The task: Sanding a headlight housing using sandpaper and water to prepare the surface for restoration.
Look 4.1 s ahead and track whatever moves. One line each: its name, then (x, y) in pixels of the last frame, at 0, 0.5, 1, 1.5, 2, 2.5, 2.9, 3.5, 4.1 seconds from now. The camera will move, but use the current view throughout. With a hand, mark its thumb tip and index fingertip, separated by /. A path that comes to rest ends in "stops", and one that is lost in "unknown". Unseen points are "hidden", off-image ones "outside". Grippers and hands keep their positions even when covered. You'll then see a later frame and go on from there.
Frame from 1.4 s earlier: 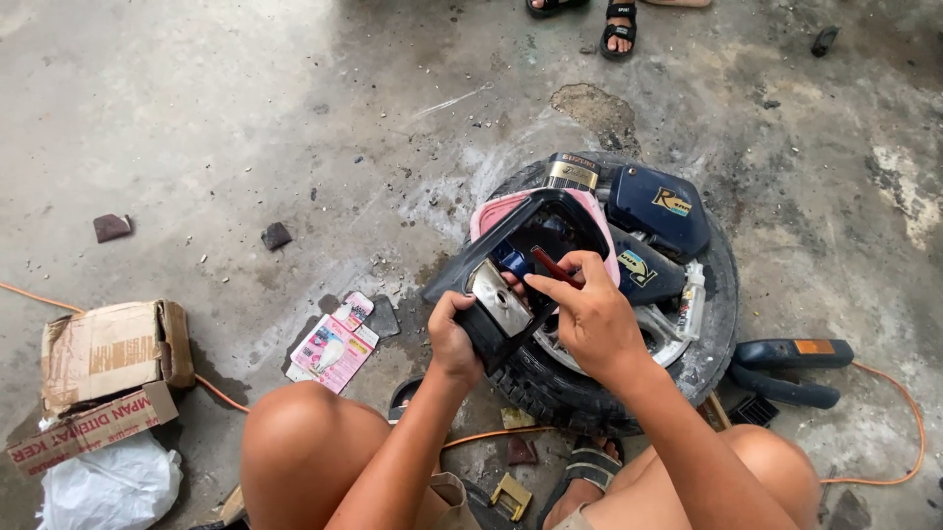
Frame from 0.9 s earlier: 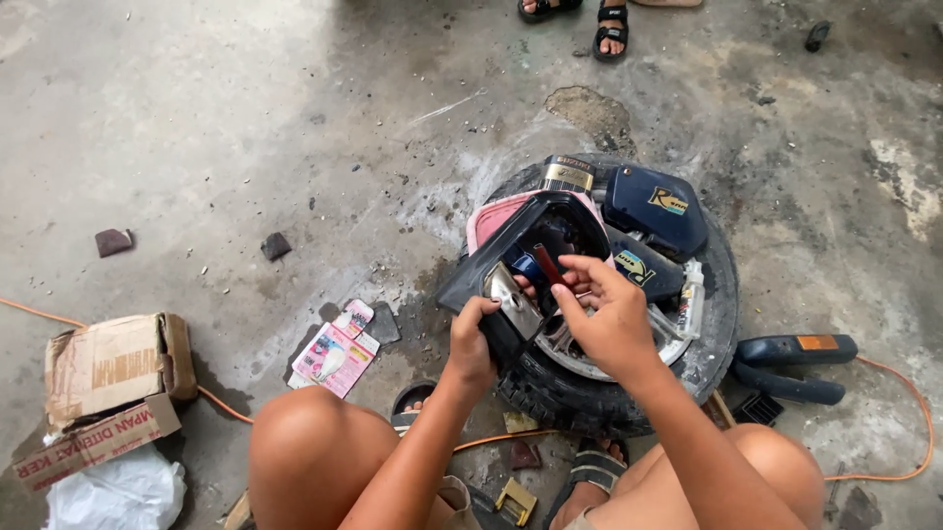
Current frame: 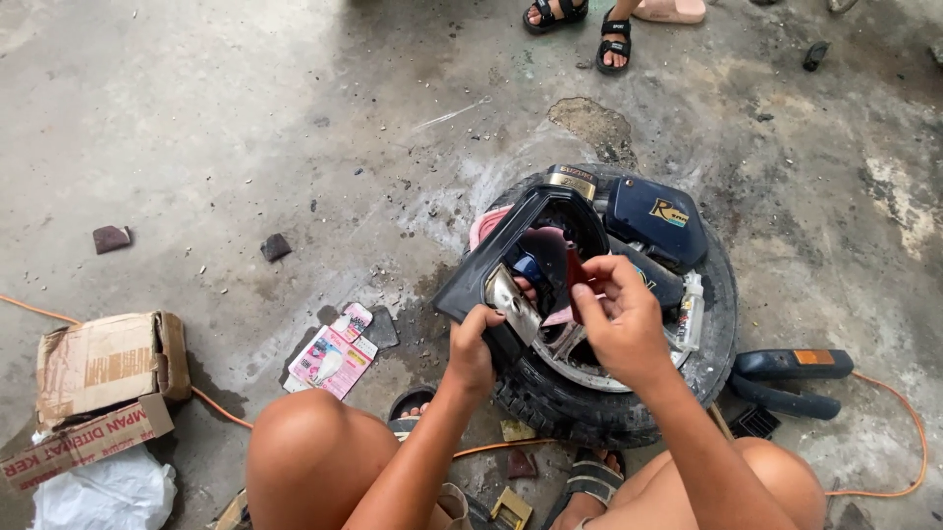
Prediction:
black plastic headlight housing: (519, 271) (532, 276) (531, 281) (537, 292) (533, 287) (528, 286) (539, 290) (526, 286) (485, 256)
dark red sandpaper piece: (575, 274) (565, 284) (568, 283) (568, 276) (571, 274) (559, 277) (569, 268) (568, 281) (568, 240)
left hand: (509, 300)/(519, 297) (520, 315)/(537, 282) (518, 315)/(537, 285) (528, 325)/(545, 294) (515, 315)/(541, 292) (512, 309)/(536, 290) (533, 319)/(550, 303) (492, 299)/(527, 280) (476, 285)/(486, 276)
right hand: (580, 292)/(579, 273) (572, 291)/(568, 279) (575, 285)/(573, 271) (573, 282)/(569, 269) (575, 279)/(573, 266) (562, 275)/(556, 269) (567, 263)/(561, 256) (561, 274)/(558, 267) (577, 257)/(584, 240)

